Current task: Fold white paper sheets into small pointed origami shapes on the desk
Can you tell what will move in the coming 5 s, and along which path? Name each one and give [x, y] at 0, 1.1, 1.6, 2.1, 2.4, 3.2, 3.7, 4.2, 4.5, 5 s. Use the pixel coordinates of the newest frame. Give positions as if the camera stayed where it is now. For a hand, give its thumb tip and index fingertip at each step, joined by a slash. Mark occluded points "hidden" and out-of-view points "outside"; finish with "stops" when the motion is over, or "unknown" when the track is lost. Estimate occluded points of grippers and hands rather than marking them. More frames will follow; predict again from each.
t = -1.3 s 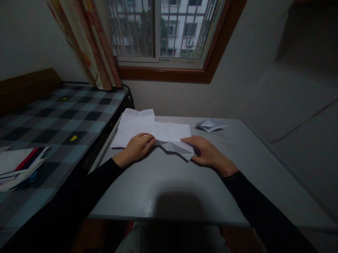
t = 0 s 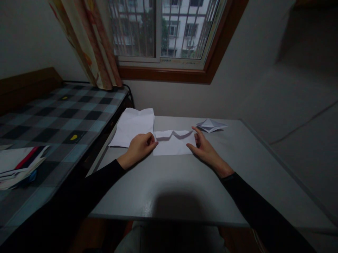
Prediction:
white paper sheet: [174, 143] [173, 145] [173, 146] [173, 147] [173, 147] [178, 150] [180, 156] [174, 160] [173, 159] [175, 156]
left hand: [157, 143]/[152, 144] [160, 153]/[166, 145] [165, 152]/[166, 145] [165, 155]/[168, 142] [165, 156]/[166, 141] [168, 160]/[168, 153] [167, 160]/[169, 151] [168, 162]/[168, 153] [167, 160]/[170, 154] [165, 158]/[169, 153]
right hand: [187, 145]/[191, 128] [175, 152]/[174, 136] [176, 153]/[174, 137] [177, 151]/[178, 135] [182, 149]/[183, 134] [186, 147]/[190, 152] [183, 151]/[178, 143] [183, 149]/[187, 153] [183, 148]/[183, 137] [184, 149]/[185, 132]

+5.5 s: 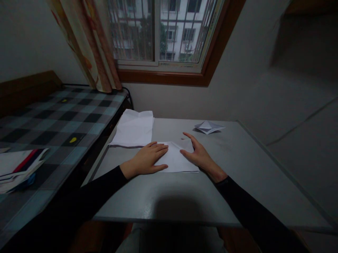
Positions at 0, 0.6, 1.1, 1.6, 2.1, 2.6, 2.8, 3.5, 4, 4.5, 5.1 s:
white paper sheet: [173, 157] [175, 157] [174, 157] [175, 157] [174, 157] [178, 152] [178, 153] [174, 153] [171, 156] [171, 158] [170, 149]
left hand: [167, 168]/[170, 152] [167, 168]/[175, 154] [167, 169]/[175, 155] [167, 170]/[175, 154] [167, 171]/[173, 154] [166, 164]/[169, 155] [165, 164]/[169, 155] [165, 162]/[170, 153] [175, 160]/[170, 155] [168, 160]/[170, 159] [163, 149]/[163, 150]
right hand: [182, 150]/[183, 134] [182, 150]/[183, 135] [182, 149]/[184, 140] [182, 149]/[182, 143] [183, 146]/[184, 137] [188, 142]/[192, 136] [187, 142]/[189, 142] [181, 153]/[175, 151] [178, 155]/[173, 149] [185, 157]/[177, 153] [183, 151]/[177, 148]

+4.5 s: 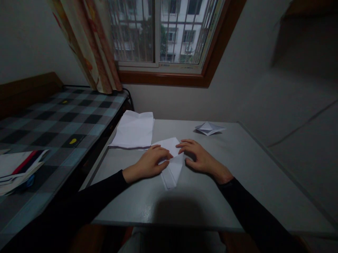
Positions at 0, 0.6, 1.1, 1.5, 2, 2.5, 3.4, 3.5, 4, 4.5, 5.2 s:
white paper sheet: [172, 161] [171, 151] [178, 152] [176, 159] [174, 161] stops
left hand: [169, 163]/[171, 161] [164, 151]/[163, 152] [155, 139]/[154, 140] [162, 153]/[163, 146] [166, 163]/[172, 155] [166, 170]/[172, 152] stops
right hand: [186, 159]/[178, 155] [184, 154]/[178, 150] [193, 142]/[196, 138] [187, 149]/[187, 140] [178, 159]/[173, 146] [184, 154]/[183, 140] [182, 171]/[176, 152] [180, 177]/[178, 154] [171, 164]/[171, 144] [183, 182]/[182, 157] [206, 158]/[202, 163]

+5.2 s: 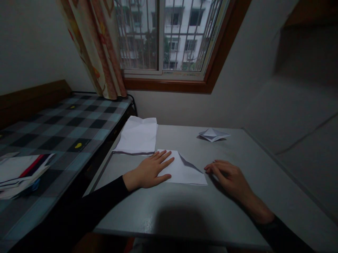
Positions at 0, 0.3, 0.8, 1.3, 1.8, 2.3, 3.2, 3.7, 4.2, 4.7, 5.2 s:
left hand: [170, 177]/[175, 159] [170, 177]/[174, 159] [168, 164]/[166, 151] [168, 165]/[164, 149] [164, 160]/[165, 146] [166, 161]/[173, 157] [175, 184]/[176, 157] [174, 185]/[176, 157] [172, 184]/[177, 162] [169, 166]/[165, 165] [168, 167]/[165, 164]
right hand: [210, 166]/[206, 171] [189, 158]/[185, 154] [186, 163]/[181, 154] [185, 166]/[181, 154] [184, 166]/[180, 154] [184, 166]/[180, 153] [181, 172]/[173, 155] [177, 174]/[173, 154] [179, 168]/[176, 151] [181, 178]/[177, 165] [189, 175]/[186, 173]

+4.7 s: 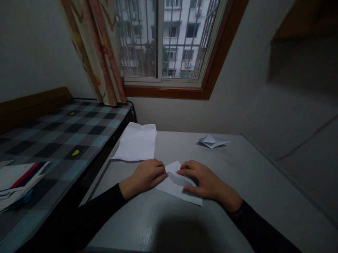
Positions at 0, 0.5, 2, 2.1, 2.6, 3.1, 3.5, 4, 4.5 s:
white paper sheet: [175, 183] [176, 181] [178, 177] [178, 174] [177, 172] [177, 177] stops
left hand: [168, 176]/[164, 175] [168, 177]/[164, 173] [167, 171]/[163, 170] [167, 171]/[164, 170] [160, 173]/[163, 172] [159, 176]/[160, 178] [161, 173]/[162, 173] [163, 175]/[168, 167] [162, 173]/[168, 167]
right hand: [181, 189]/[176, 175] [189, 186]/[186, 183] [185, 176]/[186, 174] [187, 171]/[188, 171] [194, 174]/[185, 174] [193, 178]/[191, 180] [191, 174]/[186, 170] [187, 172]/[180, 162] [182, 176]/[180, 159]

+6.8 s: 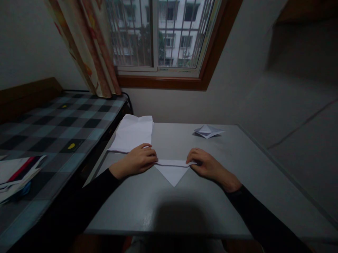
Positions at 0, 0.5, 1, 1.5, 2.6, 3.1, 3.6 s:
white paper sheet: [173, 169] [173, 170] [174, 168] [174, 153] stops
left hand: [154, 162]/[157, 163] [159, 171]/[158, 166] [160, 167]/[160, 163] [158, 156]/[155, 156] [164, 179]/[169, 155] [165, 180]/[173, 158] [162, 163]/[167, 158]
right hand: [192, 163]/[187, 165] [185, 174]/[186, 167] [184, 174]/[185, 165] [187, 157]/[186, 157] [182, 176]/[178, 156] [180, 173]/[176, 153] [177, 161]/[175, 154]

